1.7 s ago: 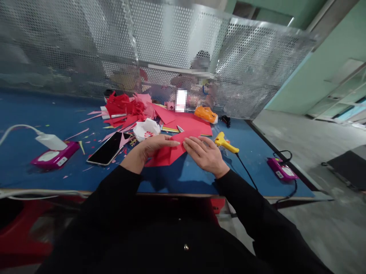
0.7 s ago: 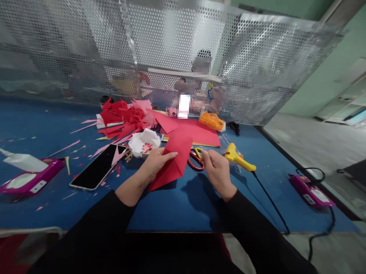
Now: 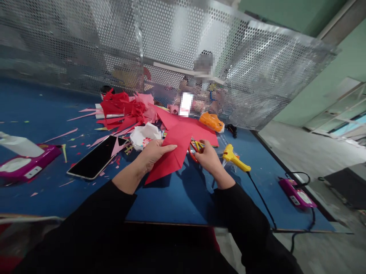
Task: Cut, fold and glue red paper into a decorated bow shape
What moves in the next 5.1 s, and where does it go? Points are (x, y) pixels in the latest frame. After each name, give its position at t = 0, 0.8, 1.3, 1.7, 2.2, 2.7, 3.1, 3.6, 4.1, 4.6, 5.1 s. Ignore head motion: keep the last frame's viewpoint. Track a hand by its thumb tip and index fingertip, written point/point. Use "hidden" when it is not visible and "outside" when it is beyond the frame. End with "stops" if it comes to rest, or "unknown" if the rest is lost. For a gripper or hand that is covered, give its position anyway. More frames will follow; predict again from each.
folded red paper: (174, 152) (171, 145) (174, 151) (176, 152) stops
scissors with red and yellow handles: (194, 148) (213, 160) (208, 167) (208, 170) (207, 169) (207, 169) (206, 170) (206, 169) (207, 170) stops
left hand: (179, 147)/(178, 146) (175, 143)/(173, 140) (178, 150)/(177, 146) (178, 153)/(179, 148) (179, 153)/(179, 149) (179, 152)/(179, 148) (179, 152)/(179, 148) (178, 152)/(179, 148) stops
right hand: (195, 153)/(199, 141) (219, 169)/(205, 162) (213, 176)/(203, 176) (211, 179)/(200, 175) (211, 181)/(200, 174) (214, 183)/(200, 171) (215, 185)/(200, 171) (215, 184)/(199, 172) (207, 181)/(199, 176) (206, 182)/(198, 176) (212, 194)/(199, 176)

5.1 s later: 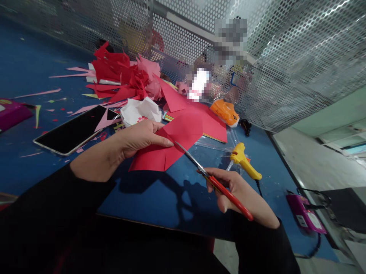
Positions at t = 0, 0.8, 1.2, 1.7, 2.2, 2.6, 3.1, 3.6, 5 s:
folded red paper: (174, 143) (173, 146) (174, 144) (174, 145) (171, 148) (170, 149) (166, 135) hidden (173, 167)
scissors with red and yellow handles: (207, 176) (205, 176) (206, 177) (205, 176) (205, 177) (205, 177) (208, 178) (208, 129) (205, 129)
left hand: (176, 146)/(179, 138) (178, 148)/(181, 139) (177, 143)/(179, 137) (177, 144)/(179, 137) (179, 144)/(177, 141) (175, 140)/(173, 137) (170, 136)/(171, 132) unknown
right hand: (211, 208)/(197, 175) (201, 191)/(202, 190) (202, 188)/(197, 186) (199, 205)/(194, 178) (199, 188)/(196, 187) (201, 189)/(203, 191) (206, 212)/(198, 174) (206, 133)/(208, 130) (192, 179)/(185, 164)

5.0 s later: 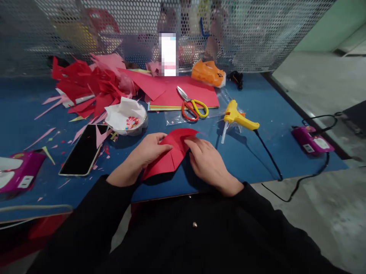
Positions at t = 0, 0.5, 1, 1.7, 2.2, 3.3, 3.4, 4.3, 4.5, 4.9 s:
left hand: (177, 148)/(176, 143) (174, 150)/(176, 144) (173, 154)/(173, 147) (172, 158)/(173, 158) (173, 157)/(174, 156) (172, 151)/(173, 154) (172, 152)/(173, 155) (172, 154)/(175, 148) (177, 160)/(177, 149) (179, 165)/(177, 153)
right hand: (192, 153)/(182, 143) (185, 161)/(182, 152) (185, 155)/(180, 155) (185, 153)/(181, 153) (184, 149)/(182, 151) (186, 147)/(183, 147) (185, 148)/(183, 148) (185, 145)/(186, 148) stops

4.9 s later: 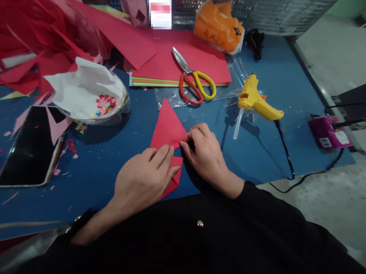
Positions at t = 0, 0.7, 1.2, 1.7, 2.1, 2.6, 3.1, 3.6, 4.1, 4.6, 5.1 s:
folded red paper: (172, 145) (166, 152) (167, 148) (170, 147) (167, 150) (168, 146) (168, 148) (167, 146) (168, 148) (167, 149) (167, 155)
left hand: (177, 167)/(174, 150) (167, 164)/(164, 149) (168, 168)/(169, 154) (165, 173)/(169, 153) (163, 173)/(169, 154) (162, 173)/(170, 154) (162, 172)/(168, 154) (164, 172)/(167, 154) (165, 172)/(168, 155) (164, 173)/(168, 154) (154, 169)/(164, 152)
right hand: (183, 140)/(185, 143) (185, 160)/(173, 152) (183, 162)/(172, 150) (185, 166)/(173, 149) (195, 161)/(184, 141) (184, 166)/(170, 149) (192, 166)/(186, 140) (168, 173)/(166, 145) (166, 173)/(173, 142) (165, 181)/(169, 149) (191, 156)/(186, 138)

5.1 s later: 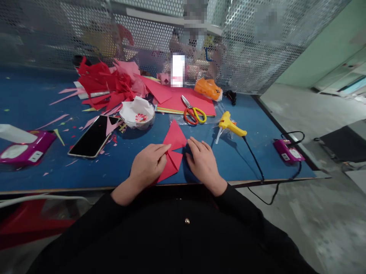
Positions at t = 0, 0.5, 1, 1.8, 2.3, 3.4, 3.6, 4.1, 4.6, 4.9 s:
folded red paper: (173, 149) (170, 151) (169, 135) (178, 154) (174, 153) (172, 150) stops
left hand: (164, 155)/(172, 146) (162, 157)/(162, 149) (161, 155)/(158, 140) (170, 157)/(170, 156) (168, 154)/(168, 155) (165, 152)/(163, 154) (165, 152)/(163, 155) (165, 150)/(162, 155) (159, 154)/(157, 147) (157, 153)/(158, 152)
right hand: (189, 152)/(186, 141) (179, 146)/(178, 146) (189, 143)/(185, 137) (182, 154)/(179, 150) (178, 156)/(175, 151) (175, 154)/(174, 150) stops

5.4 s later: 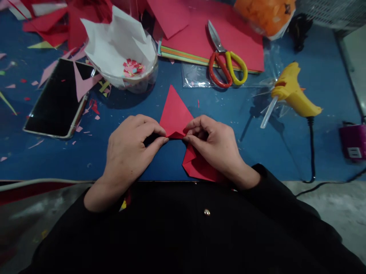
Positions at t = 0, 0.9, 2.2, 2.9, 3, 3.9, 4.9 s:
folded red paper: (182, 132) (181, 132) (182, 132) (184, 133) (184, 133) (185, 136) (190, 139)
left hand: (166, 135)/(166, 136) (167, 133)/(164, 136) (185, 158)/(182, 138) (184, 161)/(181, 140) (184, 161)/(182, 140) (185, 167)/(186, 144) (199, 168)/(191, 142)
right hand: (188, 136)/(186, 131) (186, 136)/(186, 132) (188, 133)/(188, 129) (188, 171)/(182, 143) (189, 170)/(182, 143) (192, 163)/(181, 143) (200, 176)/(191, 159)

